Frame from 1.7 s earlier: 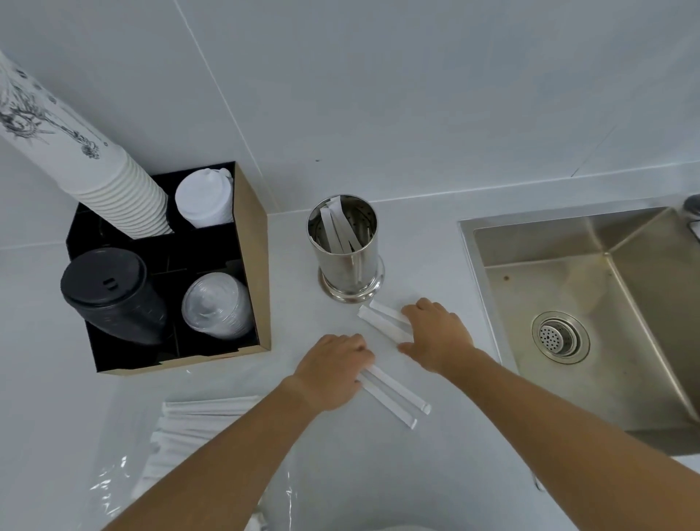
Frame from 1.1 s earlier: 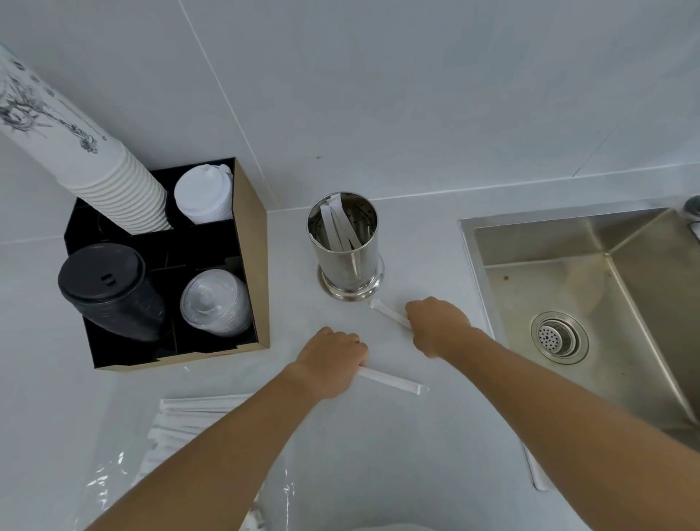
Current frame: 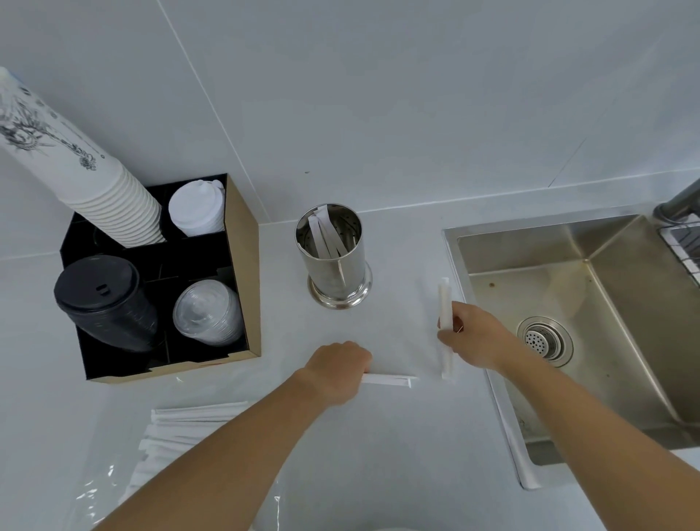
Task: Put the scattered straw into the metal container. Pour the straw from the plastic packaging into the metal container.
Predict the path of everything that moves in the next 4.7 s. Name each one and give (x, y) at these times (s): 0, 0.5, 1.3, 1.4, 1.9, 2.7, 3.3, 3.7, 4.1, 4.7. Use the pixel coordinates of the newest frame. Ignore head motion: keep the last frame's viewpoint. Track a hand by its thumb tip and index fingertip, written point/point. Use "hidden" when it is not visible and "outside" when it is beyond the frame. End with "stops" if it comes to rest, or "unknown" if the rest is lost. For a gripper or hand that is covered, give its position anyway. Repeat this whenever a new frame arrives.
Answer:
pair of paper-wrapped straws: (374, 379) (358, 351) (315, 270) (305, 240) (300, 198) (316, 239) (307, 249) hidden hidden hidden
bunch of three paper-wrapped straws: (446, 326) (448, 311) (401, 221) (393, 200) (354, 186) (322, 235) (319, 249) hidden hidden hidden
left hand: (352, 370)/(361, 370) (346, 353)/(352, 361) (319, 286)/(319, 290) (312, 258)/(316, 254) (311, 213)/(312, 208) (318, 244)/(316, 240) (291, 241)/(298, 235) (217, 310)/(234, 310) (132, 423)/(151, 417) (46, 484)/(55, 486)
right hand: (444, 332)/(445, 333) (450, 320)/(445, 322) (395, 225)/(395, 234) (385, 206)/(382, 214) (356, 189)/(349, 190) (325, 239)/(325, 245) (324, 236)/(318, 253) (338, 236)/(329, 244) (340, 316)/(326, 321) (282, 426)/(285, 423)

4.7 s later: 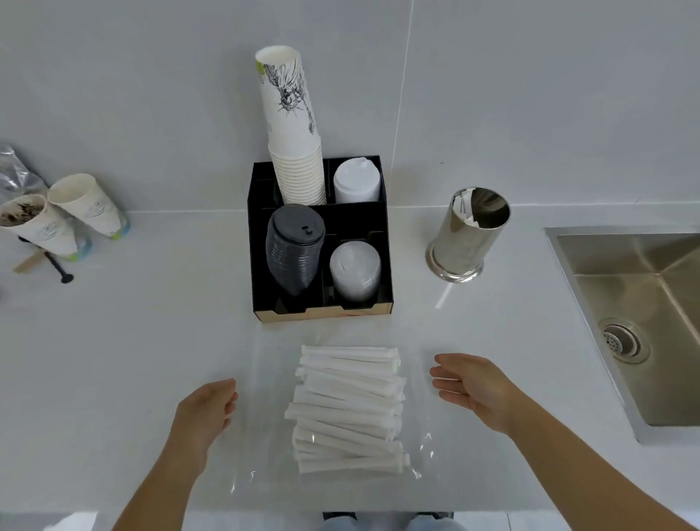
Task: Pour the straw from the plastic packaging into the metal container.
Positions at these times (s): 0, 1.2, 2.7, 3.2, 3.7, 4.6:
clear plastic bag of wrapped straws: (348, 409) (372, 416) (537, 384) (556, 361) stops
left hand: (236, 387)/(240, 391) (274, 370)/(263, 397) (466, 341)/(460, 324) (472, 336)/(464, 301) (455, 308)/(456, 296) (452, 305)/(453, 295)
right hand: (438, 363)/(434, 364) (445, 395)/(447, 417) (553, 383)/(556, 365) (518, 366)/(519, 348) (518, 362)/(517, 348) (445, 371)/(441, 348)

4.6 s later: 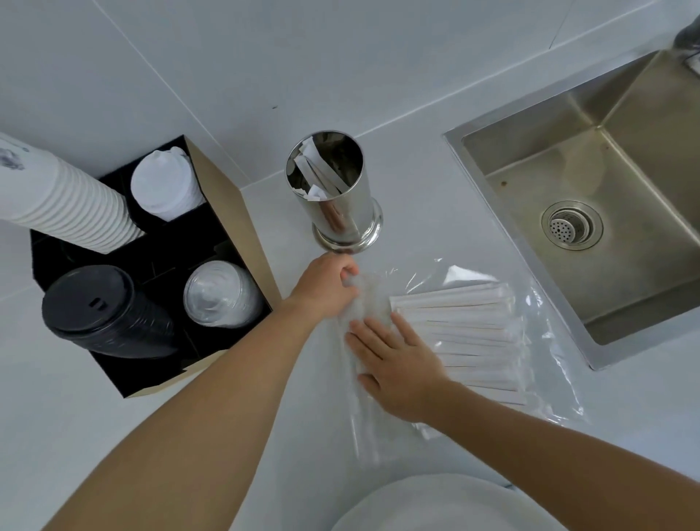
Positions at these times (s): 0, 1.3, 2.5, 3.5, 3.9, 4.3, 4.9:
left hand: (355, 285)/(355, 271) (351, 279)/(350, 280) (363, 278)/(371, 271) (364, 277)/(366, 281) (366, 273)/(370, 275) (363, 275)/(366, 280) (353, 271)/(350, 279)

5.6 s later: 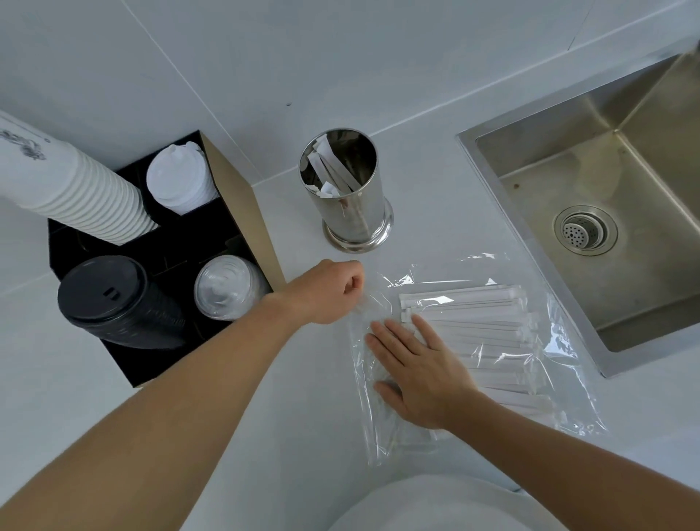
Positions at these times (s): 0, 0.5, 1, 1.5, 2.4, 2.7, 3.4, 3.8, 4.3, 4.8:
left hand: (358, 287)/(354, 294) (357, 292)/(355, 291) (367, 287)/(355, 315) (338, 308)/(343, 311) (337, 321)/(339, 323) (350, 344)/(354, 341) (342, 366)/(338, 351) (323, 378)/(301, 365) (331, 416)/(318, 400) (350, 463)/(338, 440)
right hand: (378, 381)/(374, 336) (378, 381)/(375, 336) (406, 364)/(404, 328) (395, 378)/(402, 327) (397, 377)/(402, 327) (397, 376)/(403, 327) (397, 375)/(401, 326) (396, 376)/(401, 326) (397, 375)/(401, 325) (428, 333)/(426, 296)

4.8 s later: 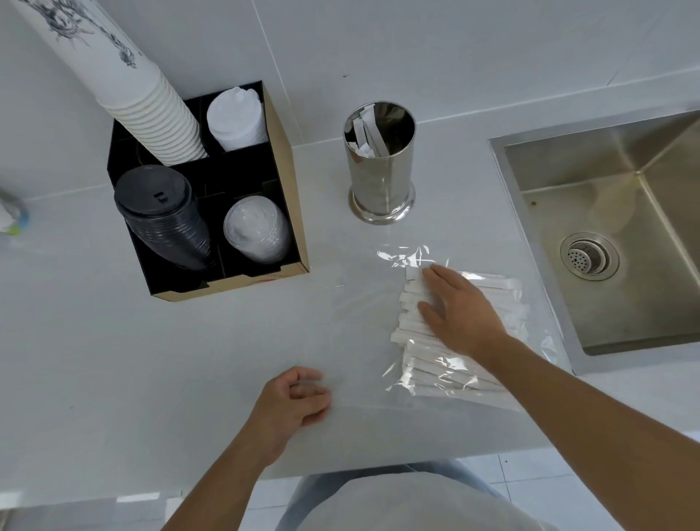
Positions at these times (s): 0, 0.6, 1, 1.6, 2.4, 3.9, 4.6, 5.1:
clear plastic bag of wrapped straws: (457, 336) (459, 335) (458, 335) (458, 337) (452, 333) (440, 88) (463, 85) (475, 46)
left hand: (330, 399)/(323, 380) (348, 392)/(350, 384) (403, 397)/(404, 394) (411, 397)/(413, 402) (389, 371)/(390, 379) (366, 87)/(399, 82) (405, 5)/(429, 7) outside
right hand: (425, 304)/(430, 272) (464, 256)/(461, 229) (456, 251)/(452, 247) (458, 245)/(461, 256) (478, 225)/(487, 233) unknown

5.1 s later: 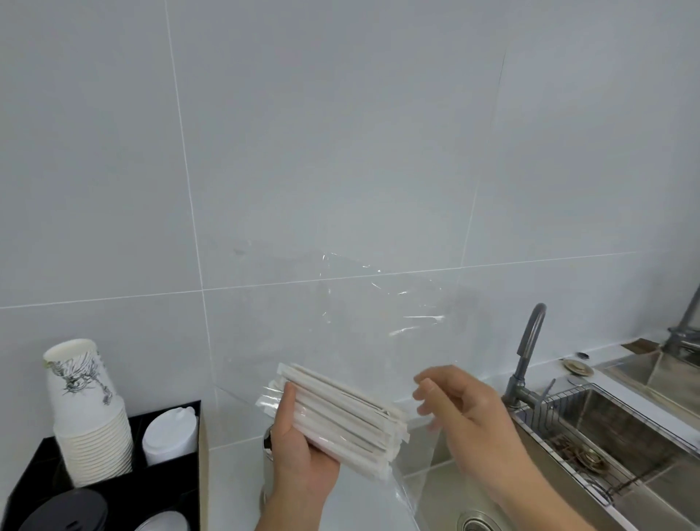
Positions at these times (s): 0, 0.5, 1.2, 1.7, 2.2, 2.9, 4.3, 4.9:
clear plastic bag of wrapped straws: (337, 414) (374, 439) (385, 453) (377, 442) (367, 432) (351, 426) (326, 409) (316, 410)
left hand: (298, 381)/(319, 372) (320, 402)/(343, 397) (335, 423)/(359, 417) (331, 422)/(350, 413) (324, 422)/(338, 411) (318, 423)/(332, 412) (302, 424)/(325, 413) (297, 427)/(320, 418)
right hand: (421, 386)/(412, 385) (445, 385)/(439, 406) (431, 384)/(431, 404) (413, 367)/(412, 384) (399, 354)/(400, 369) (378, 341)/(383, 359) (335, 317)/(343, 333) (316, 312)/(325, 327)

